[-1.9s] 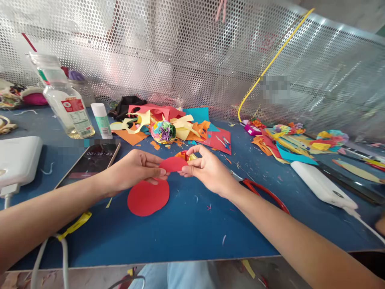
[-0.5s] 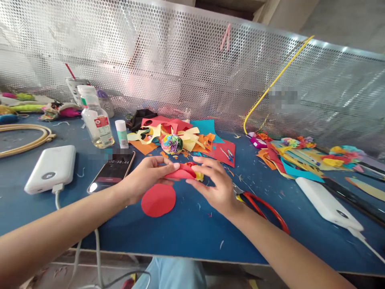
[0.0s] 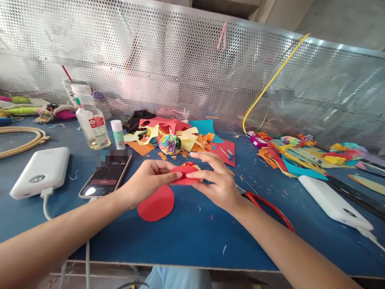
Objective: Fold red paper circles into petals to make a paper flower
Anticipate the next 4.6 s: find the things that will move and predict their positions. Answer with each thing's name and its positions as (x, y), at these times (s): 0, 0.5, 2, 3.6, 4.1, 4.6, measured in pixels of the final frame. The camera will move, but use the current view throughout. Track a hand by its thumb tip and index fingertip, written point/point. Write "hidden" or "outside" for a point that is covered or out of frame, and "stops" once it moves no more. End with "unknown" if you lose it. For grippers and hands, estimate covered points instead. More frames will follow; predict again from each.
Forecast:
red paper circle: (185, 175) (181, 172) (184, 181) hidden hidden (194, 187)
left hand: (183, 174)/(183, 175) (177, 164)/(178, 164) (183, 185)/(184, 177) (182, 188)/(187, 186) (178, 188)/(178, 189) (186, 193)/(193, 188)
right hand: (193, 177)/(188, 177) (189, 188)/(183, 179) (185, 183)/(191, 177) (178, 212)/(168, 199) (169, 214)/(151, 206) (176, 209)/(164, 205)

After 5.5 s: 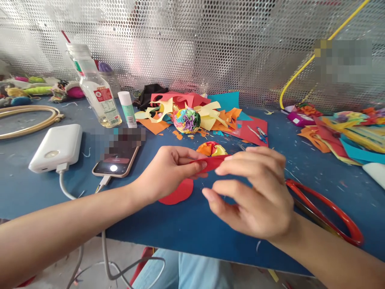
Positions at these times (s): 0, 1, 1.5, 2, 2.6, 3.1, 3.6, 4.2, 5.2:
red paper circle: (211, 164) (201, 166) (206, 153) (208, 164) (208, 168) (204, 161) (201, 163) (202, 163) (206, 157)
left hand: (211, 163)/(212, 162) (207, 156)/(205, 150) (214, 160)/(208, 152) (211, 166)/(215, 162) (213, 172)/(211, 172) (206, 172)/(204, 172) (197, 180)/(199, 140) (202, 154)/(206, 153) (203, 160)/(200, 150)
right hand: (207, 188)/(217, 194) (219, 167)/(208, 171) (213, 165)/(222, 164) (213, 163)/(214, 154) (213, 163)/(214, 162) (206, 172)/(203, 152) (213, 162)/(208, 152) (225, 159)/(209, 161) (216, 161)/(217, 137)

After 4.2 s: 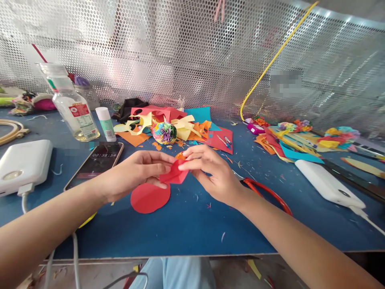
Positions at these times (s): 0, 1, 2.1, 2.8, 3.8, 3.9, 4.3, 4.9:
red paper circle: (175, 173) (178, 167) (176, 179) (176, 183) (179, 176) stops
left hand: (174, 165)/(178, 164) (176, 170)/(175, 161) (177, 177)/(180, 170) (174, 174)/(179, 177) (179, 168)/(182, 164) (179, 167)/(180, 163) (179, 167)/(179, 167) (177, 172)/(183, 173)
right hand: (193, 167)/(179, 170) (187, 170)/(185, 150) (183, 173)/(183, 158) (184, 174)/(176, 163) (180, 174)/(180, 172) (180, 174)/(181, 173) (184, 170)/(178, 167) (183, 172)/(178, 171)

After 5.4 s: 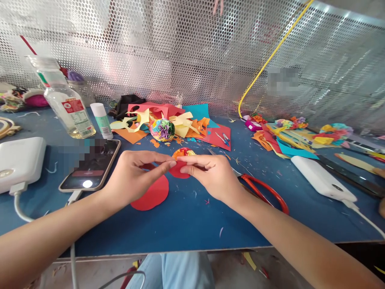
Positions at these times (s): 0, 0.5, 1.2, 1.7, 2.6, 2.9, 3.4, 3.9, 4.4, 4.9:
red paper circle: (179, 169) (174, 167) (183, 170) (183, 178) stops
red paper circle: (150, 193) (150, 193) (150, 193) (159, 173) (176, 167) (175, 168) (174, 170) (176, 170) (171, 168) (167, 174)
left hand: (174, 164)/(178, 163) (172, 159)/(171, 159) (158, 197)/(162, 160) (167, 165)/(168, 171) (179, 172)/(188, 174) (180, 173)/(188, 176) (177, 178)/(172, 184) (177, 174)/(187, 176) (176, 166)/(182, 175) (175, 166)/(180, 175)
right hand: (181, 169)/(174, 156) (179, 172)/(175, 156) (183, 167)/(186, 166) (182, 172)/(170, 166) (179, 166)/(182, 163) (179, 167)/(181, 165) (173, 179)/(173, 160) (187, 162)/(177, 145) (189, 163)/(175, 152) (191, 168)/(178, 163)

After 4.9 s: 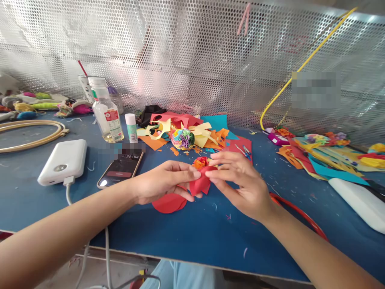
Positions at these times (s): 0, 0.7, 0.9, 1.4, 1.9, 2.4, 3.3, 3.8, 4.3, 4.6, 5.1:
red paper circle: (199, 181) (199, 186) (200, 182) (209, 176) (205, 180) (202, 185) (202, 171) (198, 155) (202, 168) (202, 175) (201, 171)
left hand: (201, 174)/(207, 183) (202, 183)/(203, 179) (201, 181)/(196, 176) (207, 184)/(205, 190) (205, 191)/(202, 192) (200, 190)/(191, 198) (200, 185)/(204, 180) (199, 169)/(202, 173) (204, 178)/(200, 184) (202, 174)/(202, 177) (196, 166)/(194, 171)
right hand: (216, 178)/(206, 171) (212, 186)/(208, 197) (208, 186)/(204, 192) (202, 181)/(209, 171) (200, 183)/(203, 178) (197, 188)/(202, 188) (207, 171)/(204, 156) (224, 158)/(214, 150) (211, 175)/(208, 170) (208, 179)/(212, 175) (208, 174)/(211, 159)

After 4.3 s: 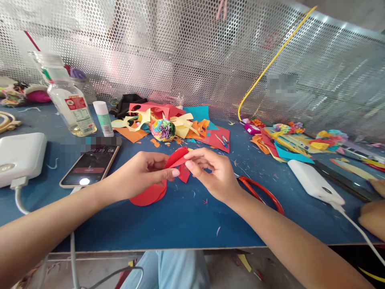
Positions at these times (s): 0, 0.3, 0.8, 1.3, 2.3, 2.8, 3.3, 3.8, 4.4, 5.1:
red paper circle: (177, 159) (178, 166) (177, 162) (173, 183) (171, 190) (171, 191) (172, 192) (171, 190) (175, 170) (178, 163)
left hand: (179, 169)/(176, 176) (176, 165)/(178, 168) (171, 157)/(171, 162) (170, 174)/(171, 169) unknown
right hand: (186, 166)/(184, 161) (184, 169)/(187, 165) (184, 165)/(187, 149) (178, 175)/(177, 175) (181, 186)/(171, 185) (181, 186)/(172, 185) (180, 188)/(172, 187) (190, 181)/(183, 187) (182, 166)/(179, 168) (182, 162)/(183, 161)

